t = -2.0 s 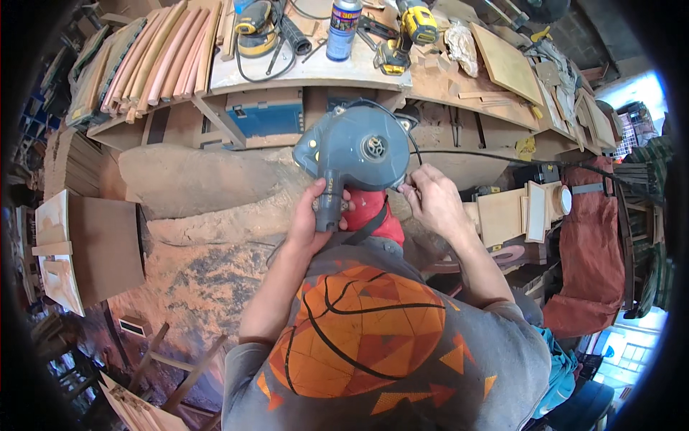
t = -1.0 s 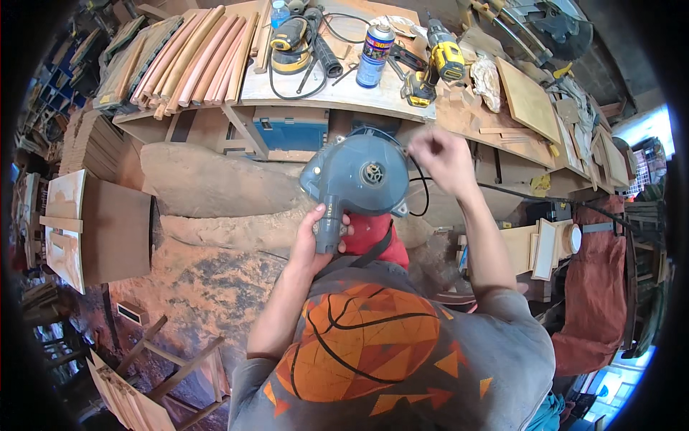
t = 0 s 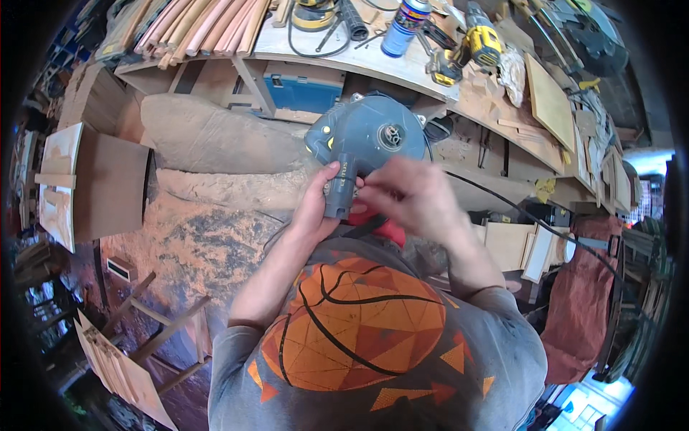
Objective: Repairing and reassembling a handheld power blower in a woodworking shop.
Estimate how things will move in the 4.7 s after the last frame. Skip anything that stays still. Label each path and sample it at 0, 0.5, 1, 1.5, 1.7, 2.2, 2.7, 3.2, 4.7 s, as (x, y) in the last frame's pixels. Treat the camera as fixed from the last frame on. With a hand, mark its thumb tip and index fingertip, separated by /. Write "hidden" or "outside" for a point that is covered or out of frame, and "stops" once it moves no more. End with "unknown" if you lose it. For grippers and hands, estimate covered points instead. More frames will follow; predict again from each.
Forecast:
gray-blue handheld power blower: (367, 140) (396, 153) (402, 149) (386, 148) (379, 151) (372, 126) (394, 116) (381, 141) (389, 145)
left hand: (332, 164)/(355, 169) (366, 172)/(383, 177) (371, 164)/(388, 167) (350, 161)/(368, 172) (347, 165)/(365, 172) (334, 134)/(362, 142) (359, 129)/(380, 137) (337, 147)/(363, 160) (345, 153)/(372, 164)
right hand: (371, 184)/(376, 176) (387, 210)/(390, 205) (391, 198)/(395, 194) (381, 57)/(381, 57) (364, 50)/(365, 51) (345, 60)/(350, 57) (362, 148)/(367, 141) (373, 59)/(374, 56) (414, 157)/(421, 132)

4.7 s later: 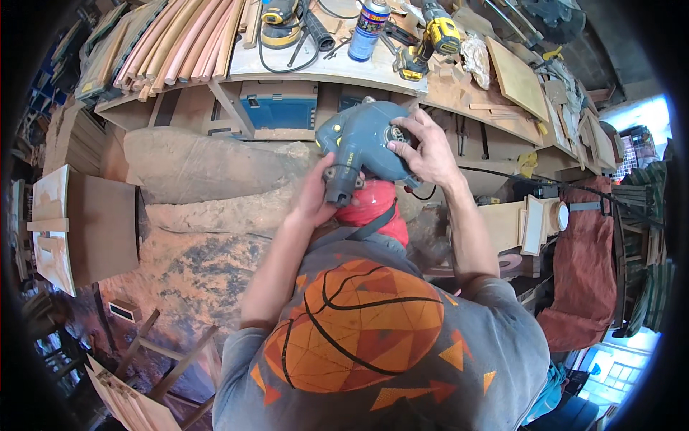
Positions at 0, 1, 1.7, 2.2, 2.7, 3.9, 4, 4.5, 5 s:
gray-blue handheld power blower: (368, 141) (397, 143) (394, 142) (386, 137) (380, 139) (381, 146) (383, 143) (387, 141) (388, 146)
left hand: (328, 155)/(355, 162) (386, 178)/(393, 172) (345, 162)/(346, 160) (370, 212)/(375, 207) (307, 141)/(319, 141) (357, 138)/(354, 135) (350, 139)/(342, 130) (366, 181)/(358, 156) (349, 167)/(346, 155)
right hand: (393, 147)/(395, 124) (423, 137)/(422, 119) (422, 142)/(423, 123) (417, 139)/(419, 121) (406, 140)/(412, 122) (411, 148)/(415, 128) (411, 144)/(413, 125) (423, 135)/(426, 122) (422, 136)/(426, 119)

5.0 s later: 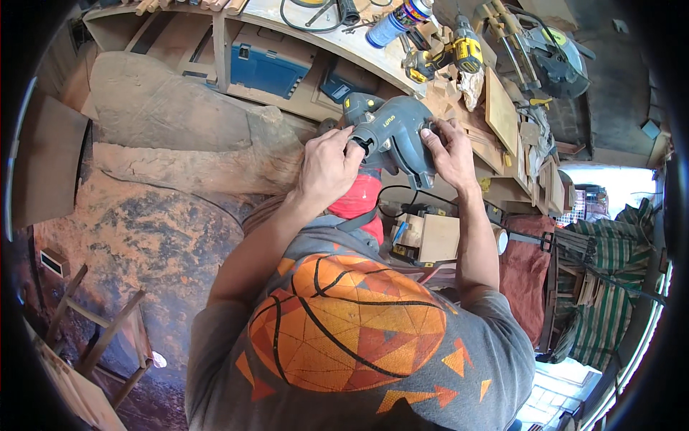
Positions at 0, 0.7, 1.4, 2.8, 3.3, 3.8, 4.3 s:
gray-blue handheld power blower: (394, 134) (391, 140) (389, 136) (381, 123) (383, 129) (402, 120) (417, 106)
left hand: (356, 142)/(353, 129) (362, 133)/(360, 132) (359, 143)/(360, 129) (328, 121)/(328, 113) (356, 160)/(342, 125) (390, 168)/(393, 117) (401, 147)/(397, 117)
right hand: (426, 134)/(431, 120) (381, 157)/(378, 101) (385, 162)/(379, 116) (397, 159)/(410, 106) (413, 183)/(423, 139) (428, 178)/(438, 147) (458, 134)/(474, 129)

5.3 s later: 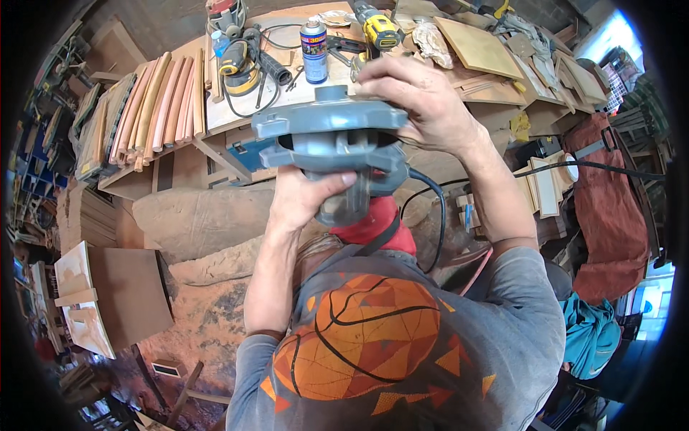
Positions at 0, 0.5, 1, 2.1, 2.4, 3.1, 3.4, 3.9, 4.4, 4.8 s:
gray-blue handheld power blower: (336, 145) (346, 143) (356, 144) (388, 190) (382, 206) (382, 217) (375, 214) (374, 215) (376, 213) (398, 198)
left hand: (354, 178)/(337, 140) (361, 187)/(346, 149) (377, 194)/(359, 151) (392, 210)/(383, 174) (381, 228)/(383, 204) (370, 231)/(375, 221) (373, 227)/(383, 220) (378, 238)/(382, 219) (382, 238)/(384, 209) (388, 220)/(391, 204)
right hand: (374, 118)/(370, 87) (414, 103)/(392, 87) (427, 110)/(404, 90) (428, 184)/(418, 149) (436, 205)/(426, 173) (400, 210)/(411, 189) (376, 224)/(389, 190) (378, 238)/(393, 201) (379, 235)/(383, 200) (402, 197)/(406, 175)

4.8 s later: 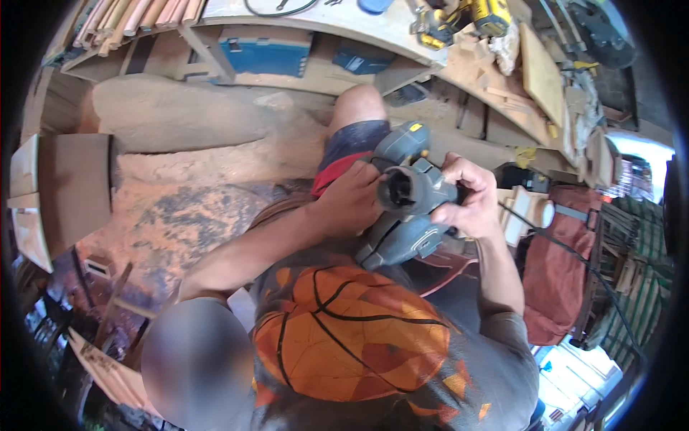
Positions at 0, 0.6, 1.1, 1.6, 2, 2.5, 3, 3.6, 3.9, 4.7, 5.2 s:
gray-blue handheld power blower: (409, 205) (408, 214) (399, 219) (393, 221) (395, 220) (381, 156) (349, 124) (357, 133) (363, 158) (360, 179) (377, 178)
left hand: (382, 215)/(393, 199) (387, 222)/(393, 208) (375, 224)/(379, 214) (369, 231)/(384, 206) (375, 228)/(374, 218) (376, 204)/(353, 138) (367, 187)/(350, 142) (346, 177)/(345, 138) (346, 179)/(341, 136) (322, 195)/(329, 159) (357, 209)/(345, 148)
right hand: (423, 222)/(436, 193) (447, 212)/(438, 195) (425, 213)/(429, 199) (410, 217)/(418, 200) (399, 212)/(424, 181) (449, 182)/(483, 113) (548, 227)/(539, 109) (433, 139)/(428, 97) (435, 149)/(423, 126) (423, 159)/(406, 136) (429, 196)/(421, 156)

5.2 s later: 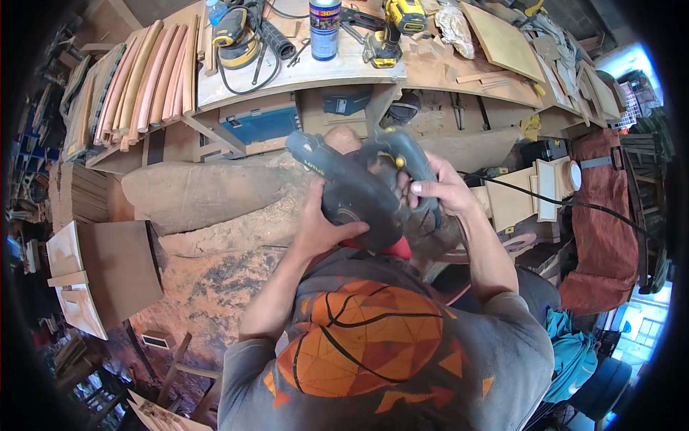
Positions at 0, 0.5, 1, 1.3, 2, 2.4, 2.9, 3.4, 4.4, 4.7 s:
gray-blue handheld power blower: (369, 191) (376, 186) (378, 182) (373, 178) (371, 178) (371, 177) (371, 188) (355, 200) (333, 224) (343, 221)
left hand: (362, 223)/(338, 176) (376, 218)/(347, 160) (373, 218)/(342, 155) (360, 211)/(332, 182) (342, 191)/(324, 177) (345, 193)/(329, 181) (351, 161)/(332, 171) (332, 199)/(325, 183) (303, 245)/(291, 191) (318, 233)/(305, 188)
right hand: (414, 190)/(401, 160) (399, 171)/(402, 163) (401, 170)/(401, 157) (398, 167)/(395, 146) (410, 168)/(401, 148) (407, 170)/(400, 149) (405, 188)/(401, 168) (389, 216)/(394, 185) (356, 283)/(361, 229) (365, 249)/(382, 204)

